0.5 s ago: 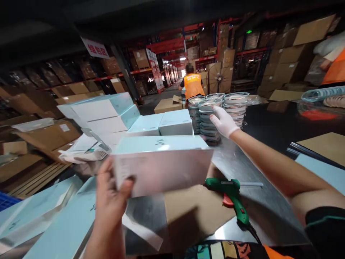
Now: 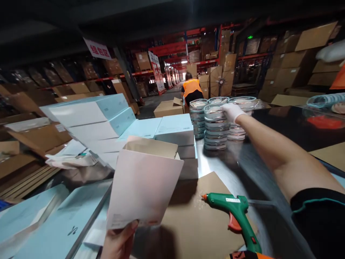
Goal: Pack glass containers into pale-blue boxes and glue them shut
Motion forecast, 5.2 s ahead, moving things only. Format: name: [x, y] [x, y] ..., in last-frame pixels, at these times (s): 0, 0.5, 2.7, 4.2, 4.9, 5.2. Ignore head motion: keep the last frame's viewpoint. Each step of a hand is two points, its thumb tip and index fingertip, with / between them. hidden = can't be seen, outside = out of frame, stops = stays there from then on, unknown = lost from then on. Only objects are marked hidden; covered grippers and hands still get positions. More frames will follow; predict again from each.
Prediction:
pale-blue cardboard box: [144, 183] [166, 185] [203, 239] [211, 237] [196, 236] [201, 233]
green hot glue gun: [233, 209] [233, 209] [233, 209] hidden [243, 222] [244, 225]
stack of lidded glass containers: [216, 126] hidden [252, 153] stops
left hand: [137, 217]/[125, 199] [154, 227]/[144, 204] outside/[182, 219] [211, 250]/[197, 220] [183, 239]/[178, 209] [190, 242]/[184, 214]

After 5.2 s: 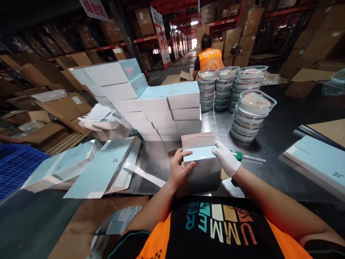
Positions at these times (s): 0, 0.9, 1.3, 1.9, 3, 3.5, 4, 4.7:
pale-blue cardboard box: [201, 164] [200, 166] [203, 171] [209, 142] [150, 84] stops
pale-blue cardboard box: [102, 166] [102, 166] [102, 166] [102, 166] [102, 166] [139, 154] [164, 146] [207, 157]
left hand: [194, 162]/[191, 153] [198, 177]/[200, 160] [199, 183]/[207, 172] [188, 161]/[190, 150] unknown
right hand: [209, 149]/[204, 143] [205, 173]/[209, 144] [206, 180]/[206, 154] unknown

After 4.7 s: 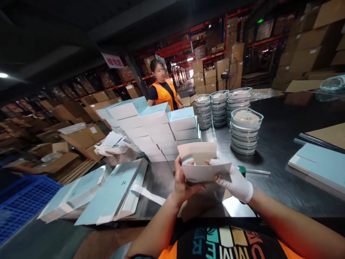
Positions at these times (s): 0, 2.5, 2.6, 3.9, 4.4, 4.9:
pale-blue cardboard box: [204, 171] [200, 179] [200, 179] [198, 183] [190, 153] [218, 134]
green hot glue gun: [241, 171] hidden [231, 178] stops

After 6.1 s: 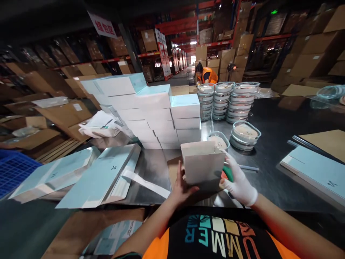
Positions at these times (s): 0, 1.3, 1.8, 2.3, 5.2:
pale-blue cardboard box: [203, 164] [199, 170] [200, 171] [197, 173] [188, 90]
pale-blue cardboard box: [98, 175] [98, 175] [98, 175] [98, 175] [208, 169]
green hot glue gun: [227, 172] hidden hidden [232, 180] [232, 180]
left hand: [197, 187]/[185, 164] [197, 170]/[187, 159] [199, 171]/[189, 160] [189, 169]/[184, 159] unknown

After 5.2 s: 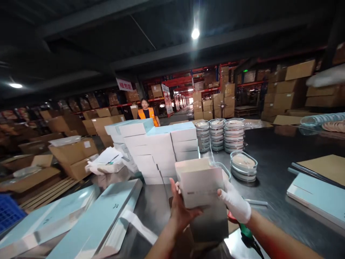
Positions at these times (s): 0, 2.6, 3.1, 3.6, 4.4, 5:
pale-blue cardboard box: [203, 196] hidden hidden outside [201, 207] [193, 184]
lidded glass container: [223, 170] [223, 170] [223, 170] [223, 170] [223, 170] [225, 161]

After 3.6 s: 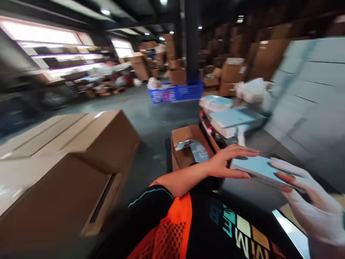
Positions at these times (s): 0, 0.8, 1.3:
pale-blue cardboard box: [261, 176] outside outside
left hand: [254, 182]/[261, 164] outside [302, 188]/[304, 167]
right hand: [286, 189]/[284, 178] outside unknown

